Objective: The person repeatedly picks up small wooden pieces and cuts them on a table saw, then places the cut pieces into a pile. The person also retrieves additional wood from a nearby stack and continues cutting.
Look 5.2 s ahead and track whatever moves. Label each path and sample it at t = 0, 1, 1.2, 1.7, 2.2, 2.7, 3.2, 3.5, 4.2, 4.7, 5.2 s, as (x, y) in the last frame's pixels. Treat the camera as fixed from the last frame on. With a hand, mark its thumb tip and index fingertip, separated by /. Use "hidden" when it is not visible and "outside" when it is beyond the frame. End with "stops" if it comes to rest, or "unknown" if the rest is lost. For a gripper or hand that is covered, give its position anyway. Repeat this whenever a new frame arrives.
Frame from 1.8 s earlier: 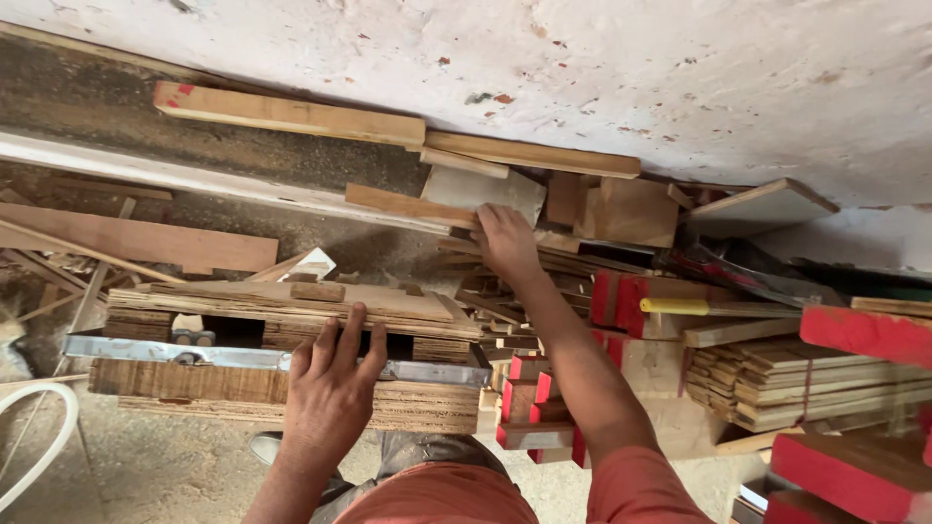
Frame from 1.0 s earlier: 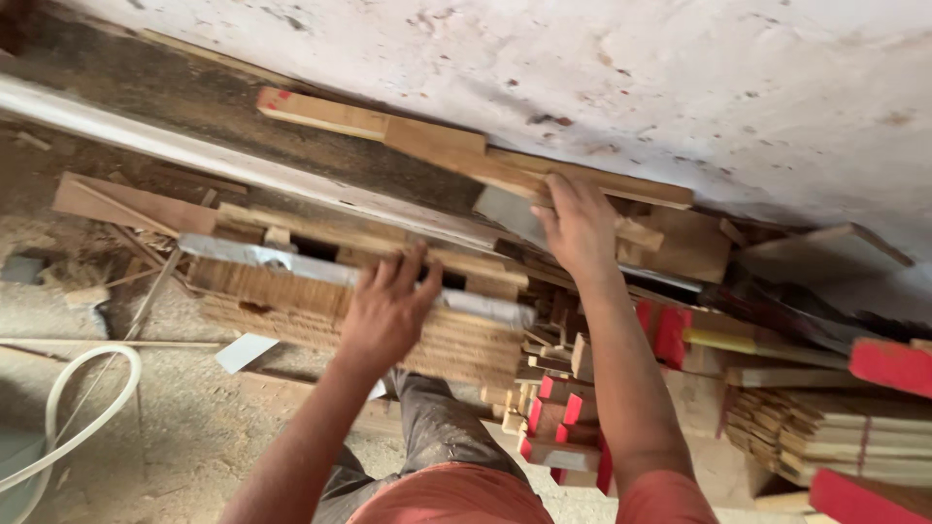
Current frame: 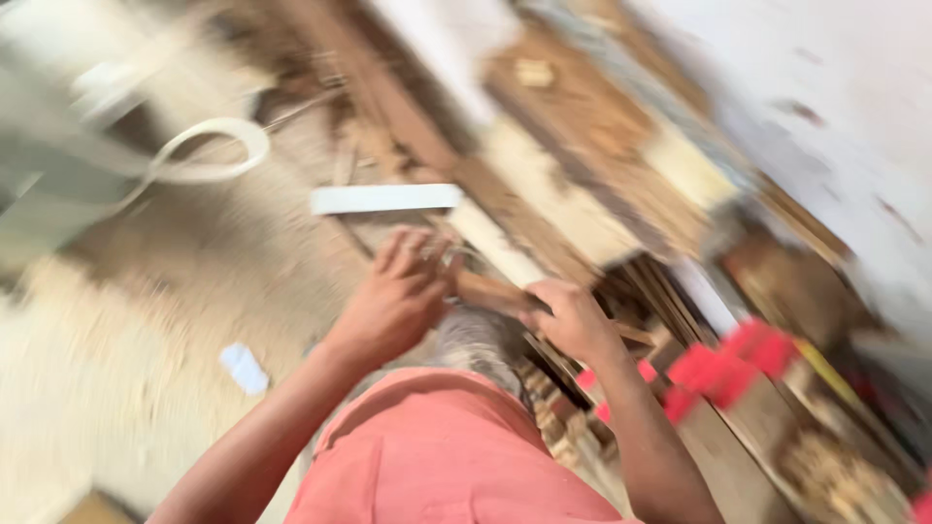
narrow wooden strip: (488, 293) outside outside outside outside outside outside outside outside outside hidden
left hand: (438, 306)/(449, 259) outside outside outside outside outside outside outside outside outside outside
right hand: (518, 317)/(522, 290) outside outside outside outside outside outside outside outside outside outside

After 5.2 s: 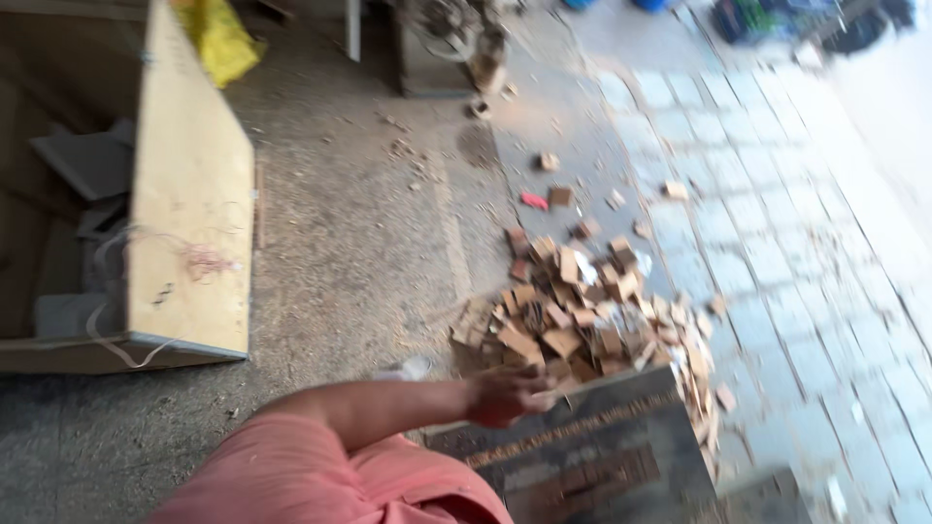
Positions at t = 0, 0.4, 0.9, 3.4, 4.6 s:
long plywood board with jagged end and black markings: hidden hidden (53, 202) (59, 158) (53, 466)
left hand: (524, 407)/(545, 404) (466, 392)/(475, 389) (307, 393)/(318, 384) unknown
right hand: (616, 479)/(641, 472) (535, 415)/(550, 398) (383, 396)/(396, 370) (105, 224)/(115, 230) outside

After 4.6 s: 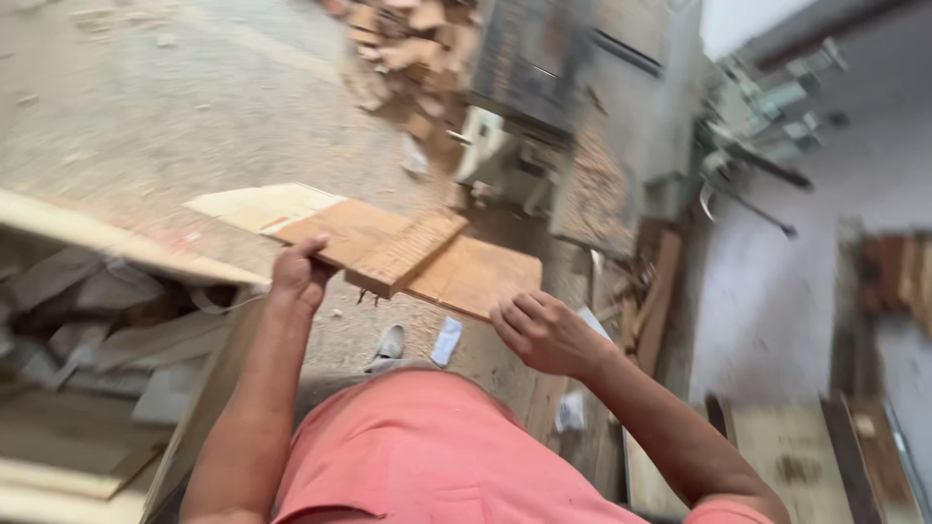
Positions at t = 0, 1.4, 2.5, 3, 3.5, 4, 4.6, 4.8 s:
long plywood board with jagged end and black markings: (371, 247) (450, 34) outside (485, 46) (473, 36) (418, 67) (468, 127) (476, 124)
square plywood piece: hidden hidden hidden hidden (542, 74) (637, 187) (635, 242) (635, 242)
left hand: (318, 230)/(320, 215) (421, 92)/(420, 84) (441, 40)/(429, 30) (438, 71)/(417, 61) (438, 72)/(418, 74) (435, 62)/(412, 65) (502, 133)/(485, 130) (508, 136)/(490, 131)
right hand: (511, 327)/(501, 307) (547, 170)/(546, 148) (611, 66)/(624, 54) (564, 103)/(571, 90) (547, 86)/(553, 92) (629, 191)/(642, 196) (558, 205)/(551, 206) (544, 197)/(536, 198)

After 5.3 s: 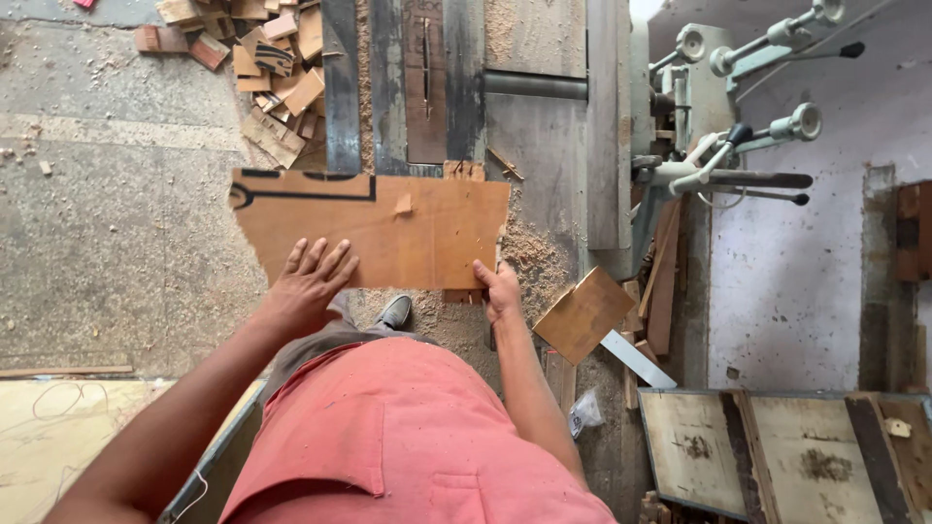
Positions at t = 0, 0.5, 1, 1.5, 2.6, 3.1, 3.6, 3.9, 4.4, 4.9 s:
long plywood board with jagged end and black markings: (371, 230) (374, 205) (374, 191) (374, 170) (381, 109) (377, 76) (376, 55) (375, 43) (333, 12) (337, 12)
plywood piece with nailed batten: hidden hidden hidden hidden hidden hidden hidden hidden outside (537, 7)
left hand: (340, 311)/(355, 252) (327, 255)/(352, 222) (340, 252)/(355, 210) (350, 237)/(365, 194) (354, 179)/(366, 136) (356, 146)/(367, 104) (357, 127)/(367, 84) (356, 113)/(366, 70) (352, 84)/(361, 41) (343, 63)/(345, 20)
right hand: (474, 257)/(477, 253) (467, 233)/(502, 206) (463, 250)/(483, 211) (472, 220)/(487, 178) (474, 167)/(492, 127) (477, 135)/(492, 93) (478, 116)/(494, 73) (478, 103)/(494, 57) (499, 37)/outside (575, 10)/outside

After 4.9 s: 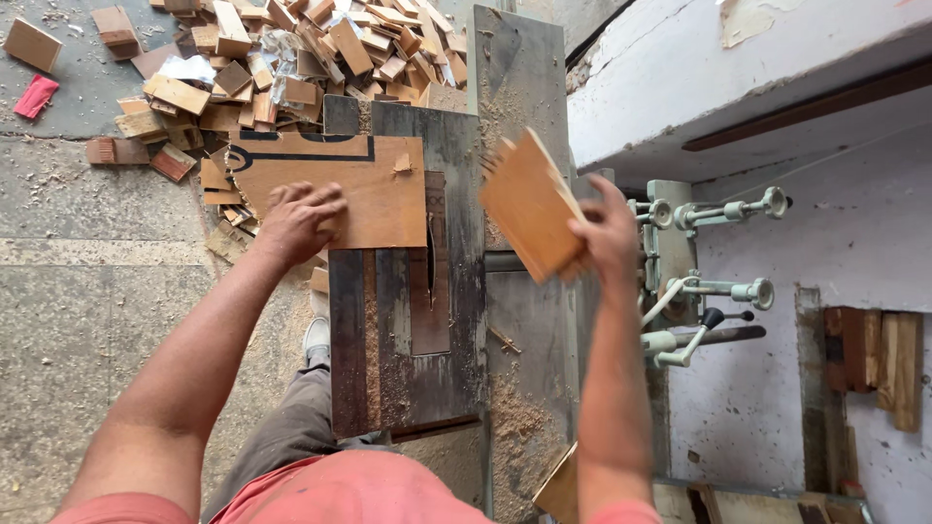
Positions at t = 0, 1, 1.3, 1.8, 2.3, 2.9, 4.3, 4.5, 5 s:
long plywood board with jagged end and black markings: (335, 189) (322, 355) (373, 361) (398, 369) (398, 339) (398, 301) (360, 191) (364, 196) (294, 202)
plywood piece with nailed batten: (533, 207) (574, 460) (573, 454) (581, 460) stops
left hand: (339, 235)/(342, 195) (262, 379)/(252, 357) (328, 383)/(308, 363) (366, 401)/(295, 363) (375, 399)/(369, 347) (368, 362)/(365, 310) (338, 196)/(304, 165) (324, 181)/(312, 173) (245, 231)/(250, 245)
right hand: (571, 226)/(592, 180) (601, 494)/(617, 471) (594, 479)/(611, 464) (450, 428)/(460, 392) (455, 386)/(456, 349) (453, 349)/(453, 316) (454, 212)/(452, 174) (447, 172)/(462, 140) (437, 158)/(487, 115)

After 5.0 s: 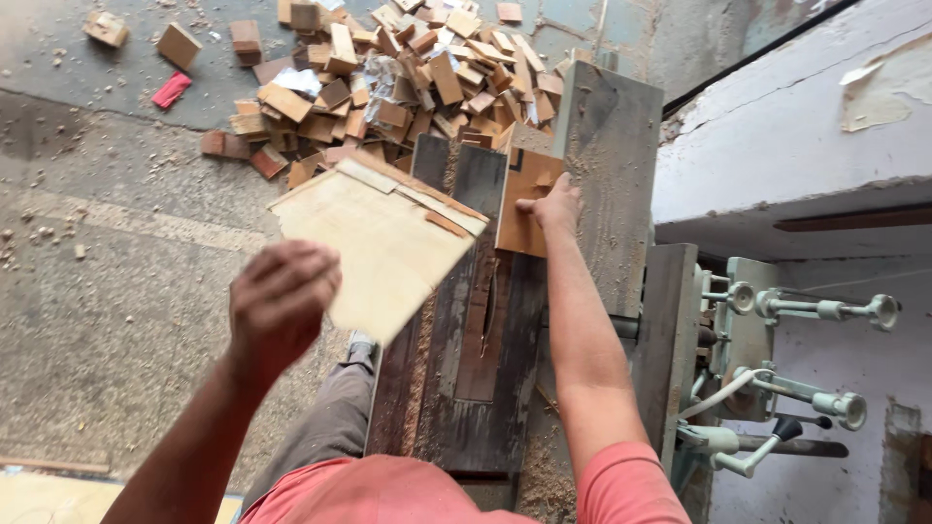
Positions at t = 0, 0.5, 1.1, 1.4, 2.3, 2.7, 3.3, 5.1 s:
long plywood board with jagged end and black markings: (382, 245) (363, 377) (468, 435) (463, 408) (475, 331) (482, 280) (469, 207) hidden
small orange plywood rectangle with black corner mark: (530, 202) (599, 205) (588, 495) stops
left hand: (334, 265)/(335, 279) (291, 409)/(289, 421) (413, 459)/(430, 464) (405, 456)/(415, 421) (421, 382)/(437, 338) (429, 328)/(445, 285) (424, 225)/(412, 181) (420, 228)/(429, 211)
right hand: (515, 204)/(573, 169) (606, 185)/(620, 178) (590, 465)/(619, 462) (495, 466)/(509, 436) (499, 378)/(511, 351) (509, 328)/(520, 303) (533, 235)/(549, 212) (446, 194)/(480, 135)

